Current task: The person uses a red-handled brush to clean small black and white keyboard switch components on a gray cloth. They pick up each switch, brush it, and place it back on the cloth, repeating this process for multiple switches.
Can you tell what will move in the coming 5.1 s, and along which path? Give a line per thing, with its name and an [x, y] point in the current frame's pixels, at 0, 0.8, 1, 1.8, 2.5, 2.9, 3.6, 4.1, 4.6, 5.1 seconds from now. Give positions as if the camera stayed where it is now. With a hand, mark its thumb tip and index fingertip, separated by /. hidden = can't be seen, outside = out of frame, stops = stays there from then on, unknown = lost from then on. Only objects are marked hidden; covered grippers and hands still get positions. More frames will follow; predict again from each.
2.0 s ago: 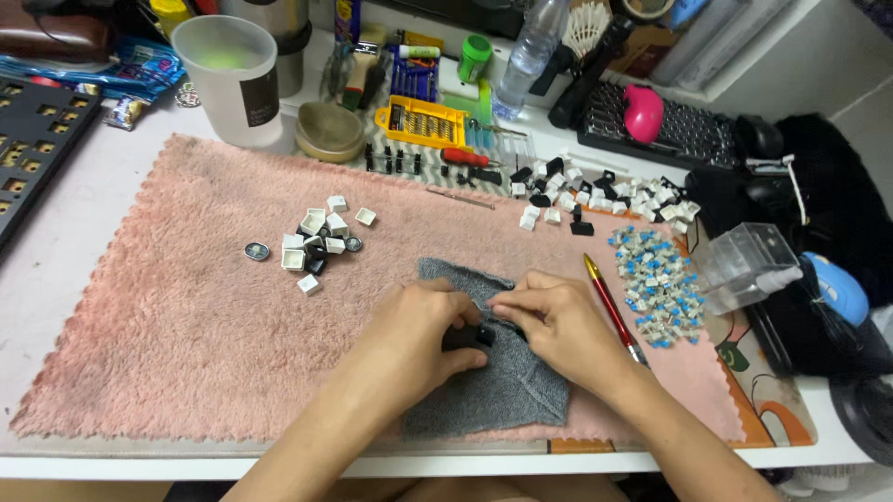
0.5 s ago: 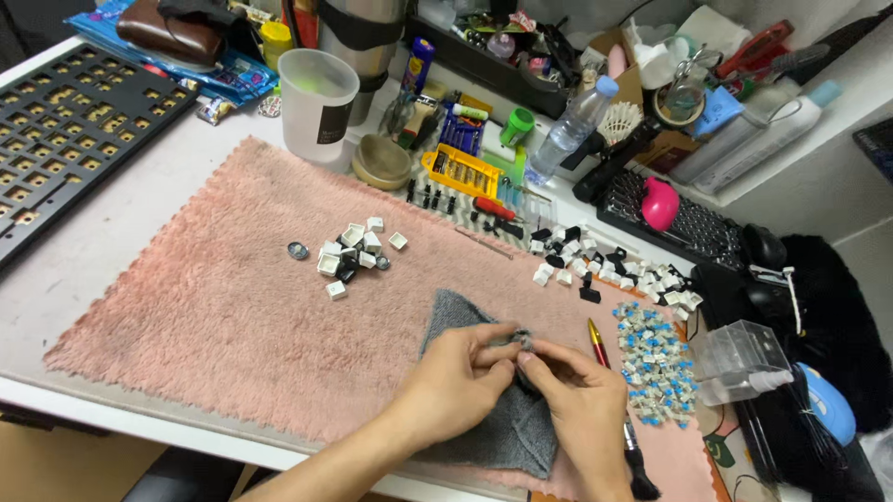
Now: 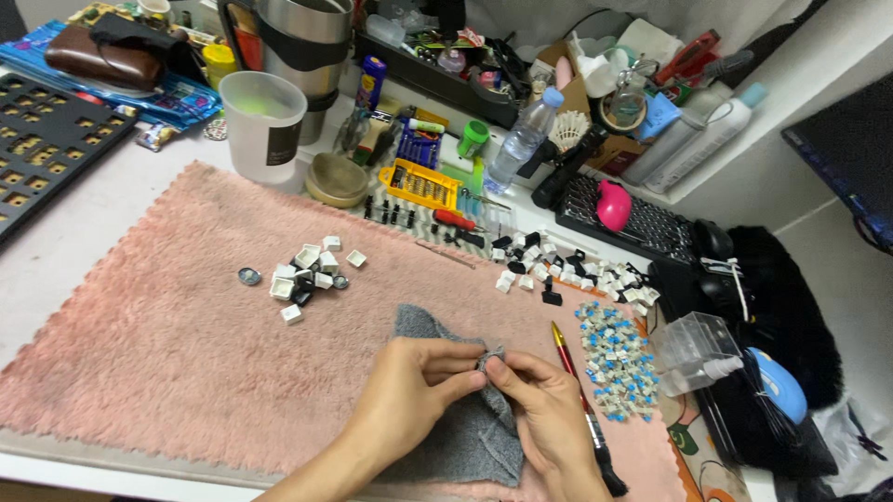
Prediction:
gray cloth: [463, 418] [468, 421] [459, 420] [481, 404] stops
black keycap: hidden [481, 375] [484, 367] [442, 336] [454, 351] [494, 349] [565, 322] hidden hidden hidden
few black and white keycaps: [453, 385] [453, 385] [453, 385] [474, 372] [517, 377] [541, 379] [575, 334] hidden hidden hidden
left hand: [488, 381]/[488, 352] [480, 376]/[496, 360] [476, 371]/[487, 351] [440, 340]/[448, 323] [452, 356]/[461, 342] [490, 359]/[501, 343] [519, 438]/[502, 380] outside [317, 381]/[334, 386] [220, 311]/[209, 286]
right hand: [491, 366]/[497, 354] [492, 367]/[487, 355] [510, 358]/[505, 336] [457, 379]/[455, 354] [548, 411]/[542, 404] [550, 368]/[523, 349] [601, 296]/[570, 294] [635, 238]/[593, 245] [551, 377]/[543, 372] [563, 492]/[559, 486]

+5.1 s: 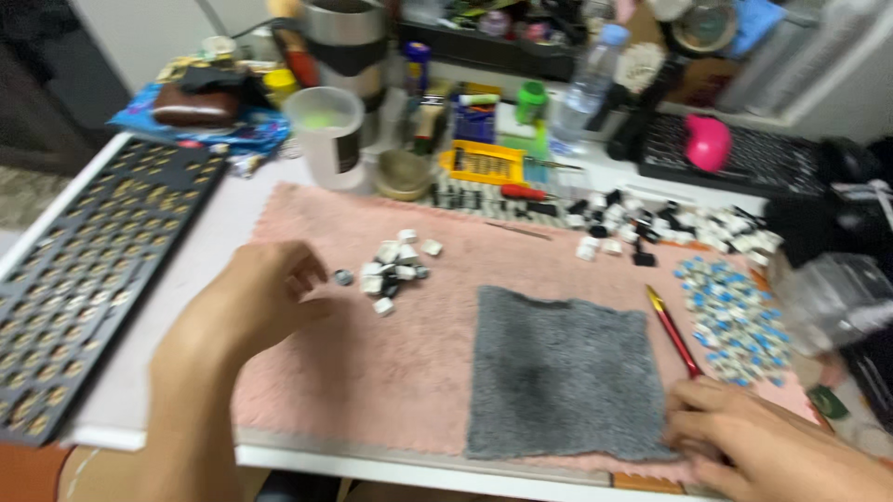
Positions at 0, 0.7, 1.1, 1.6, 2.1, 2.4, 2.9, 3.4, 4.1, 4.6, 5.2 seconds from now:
red-handled brush: [688, 360] [688, 360] [709, 375] [822, 362] [886, 444] [884, 455] outside outside outside [862, 453] [891, 481]
round silver-rimmed keycap: [342, 278] [351, 270] [500, 314] [578, 360] [592, 363] [593, 365] [583, 371] [593, 371] [599, 367] [596, 355] [605, 364]
left hand: [330, 306]/[319, 285] [357, 280]/[347, 275] [521, 335]/[514, 317] [573, 359]/[576, 352] [587, 376]/[596, 355] [584, 378]/[588, 358] [580, 386]/[585, 360] [594, 389]/[602, 367] [592, 385]/[600, 360] [587, 365]/[598, 343] [604, 373]/[617, 358]
right hand: [681, 465]/[676, 459] [679, 391]/[675, 370] [697, 418]/[706, 382] [737, 413]/[745, 347] [687, 401]/[670, 374] [689, 412]/[672, 375] [690, 411]/[668, 381] [689, 405]/[663, 376] [694, 398]/[682, 370] [684, 402]/[675, 383] [700, 405]/[680, 378]

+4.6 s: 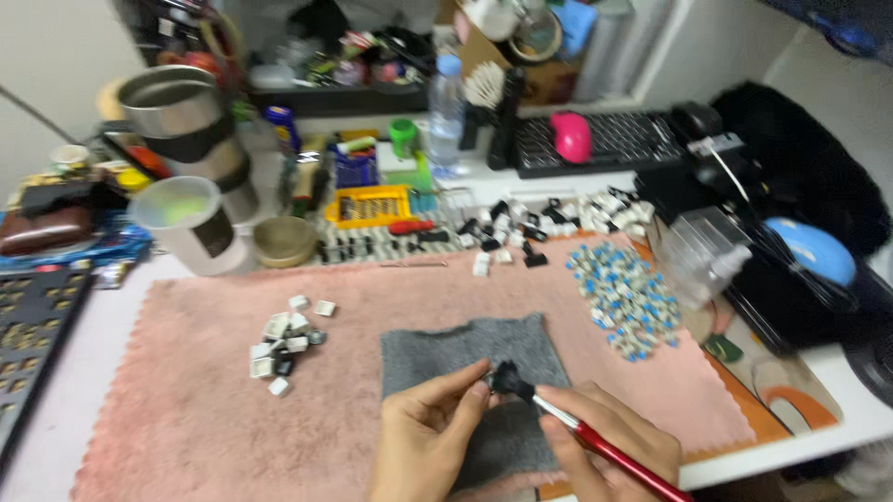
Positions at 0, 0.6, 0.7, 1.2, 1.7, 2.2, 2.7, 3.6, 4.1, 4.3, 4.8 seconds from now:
red-handled brush: [614, 453] [673, 441] [674, 436] [671, 415] [670, 437] [734, 384] [640, 328] [638, 317] [647, 353] [656, 377] [662, 419]
round silver-rimmed keycap: [493, 378] [500, 386] [500, 387] [505, 400] [497, 393] [504, 366] [509, 345] stops
white keycap: [279, 386] [279, 386] [279, 386] [279, 386] [279, 386] [279, 386] [279, 386] [376, 387] [436, 388] [472, 389] [501, 389]
left hand: [485, 391]/[494, 365] [500, 396]/[513, 375] [501, 396]/[508, 383] [499, 401]/[512, 404] [490, 397]/[499, 393] [489, 360]/[510, 356] [251, 344]/[267, 340] [289, 392]/[274, 396] [448, 407]/[451, 385] [485, 408]/[480, 365] [500, 402]/[506, 380]
right hand: [548, 414]/[540, 396] [575, 407]/[558, 383] [576, 407]/[558, 383] [579, 403]/[555, 391] [563, 417]/[540, 397] [639, 363]/[619, 354] [608, 347]/[594, 357] [609, 317]/[576, 348] [614, 353]/[579, 370] [574, 384]/[569, 376] [563, 397]/[551, 372]

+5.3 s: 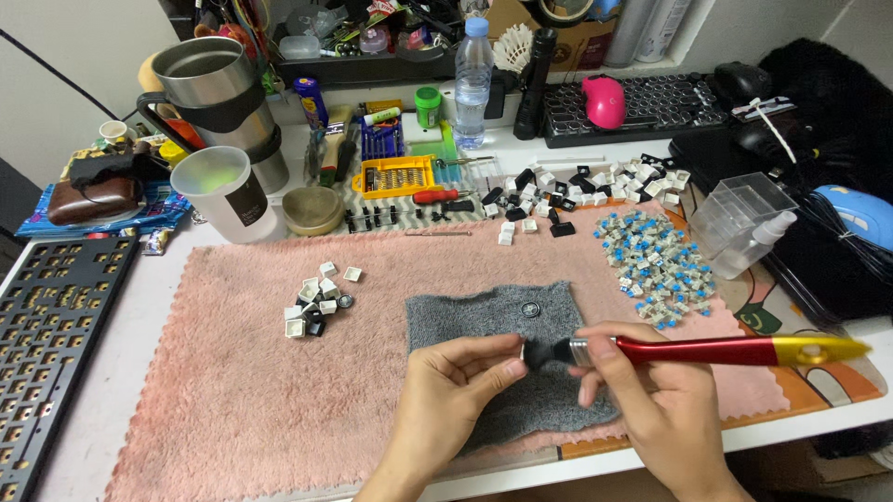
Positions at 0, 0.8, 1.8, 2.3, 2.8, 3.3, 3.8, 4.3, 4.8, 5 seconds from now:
red-handled brush: [692, 351] [687, 370] [677, 340] [674, 428] [678, 411] [695, 374] [670, 346] [653, 347] [646, 421] [629, 420]
white keycap: [522, 353] [512, 343] [510, 346] [501, 332] [511, 341] [509, 313] stops
white keycap: [294, 328] [294, 328] [294, 328] [294, 328] [294, 328] [294, 328] [294, 328] [290, 318] [506, 352] [513, 358]
left hand: [523, 371]/[521, 343] [510, 359]/[513, 335] [507, 363]/[512, 335] [497, 347]/[514, 336] [515, 358]/[514, 334] [507, 322]/[520, 303] [329, 323]/[296, 291] [293, 337]/[287, 298] [508, 373]/[498, 326] [522, 384]/[509, 343]
right hand: [599, 347]/[576, 341] [583, 359]/[567, 343] [605, 332]/[570, 374] [581, 367]/[573, 337] [585, 365]/[569, 337] [614, 331]/[605, 319] [608, 321]/[605, 309] [609, 327]/[599, 315] [586, 392]/[587, 363] [570, 399]/[568, 364]

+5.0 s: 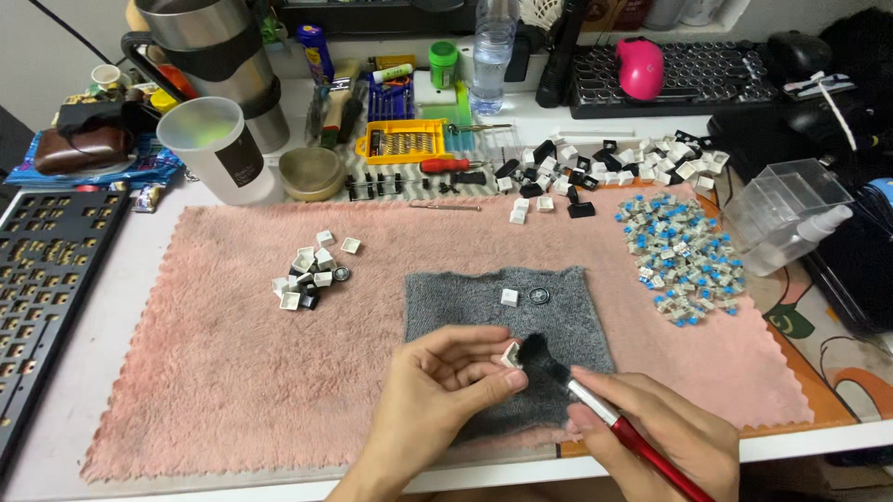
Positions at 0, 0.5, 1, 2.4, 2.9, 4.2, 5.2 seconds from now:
red-handled brush: [635, 441] [631, 438] [681, 421] [704, 431] [672, 389] [693, 425] [654, 384]
white keycap: [512, 356] [509, 354] [505, 346] [513, 378] [510, 373] [485, 333] [476, 310]
left hand: [520, 384]/[509, 338] [517, 372]/[516, 346] [496, 361]/[506, 338] [513, 393]/[514, 385] [508, 384]/[521, 350] [486, 344]/[489, 308] [310, 317]/[282, 289]
right hand: [571, 410]/[572, 372] [564, 402]/[548, 370] [583, 380]/[563, 355] [591, 390]/[570, 372] [595, 364]/[564, 364] [599, 360]/[586, 340] [602, 357]/[586, 328]

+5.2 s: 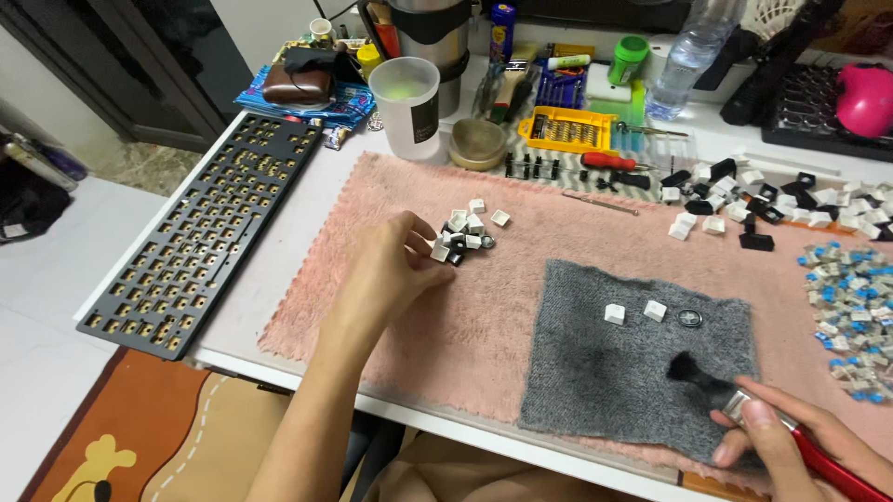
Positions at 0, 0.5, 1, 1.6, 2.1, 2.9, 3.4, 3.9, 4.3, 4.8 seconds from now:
red-handled brush: [816, 457] outside outside outside outside outside outside outside outside [871, 478]
white keycap: [440, 252] [575, 309] [667, 374] [659, 361] [652, 365] [652, 369] [703, 379] [697, 371] [709, 398] [728, 440]
left hand: [452, 276]/[434, 244] [569, 328]/[575, 307] [651, 399]/[654, 371] [643, 384]/[645, 363] [634, 384]/[638, 367] [629, 373]/[624, 362] [667, 394]/[680, 383] [658, 384]/[657, 375] [654, 398]/[663, 388] [691, 435]/[668, 438]
right hand: [753, 407]/[735, 371] [750, 436]/[748, 403] [722, 449]/[736, 415] [717, 430]/[718, 402] [729, 437]/[717, 397] [750, 426]/[724, 395] [786, 428]/[753, 395] [766, 444]/[745, 413] [761, 443]/[737, 420] [785, 437]/[740, 433]

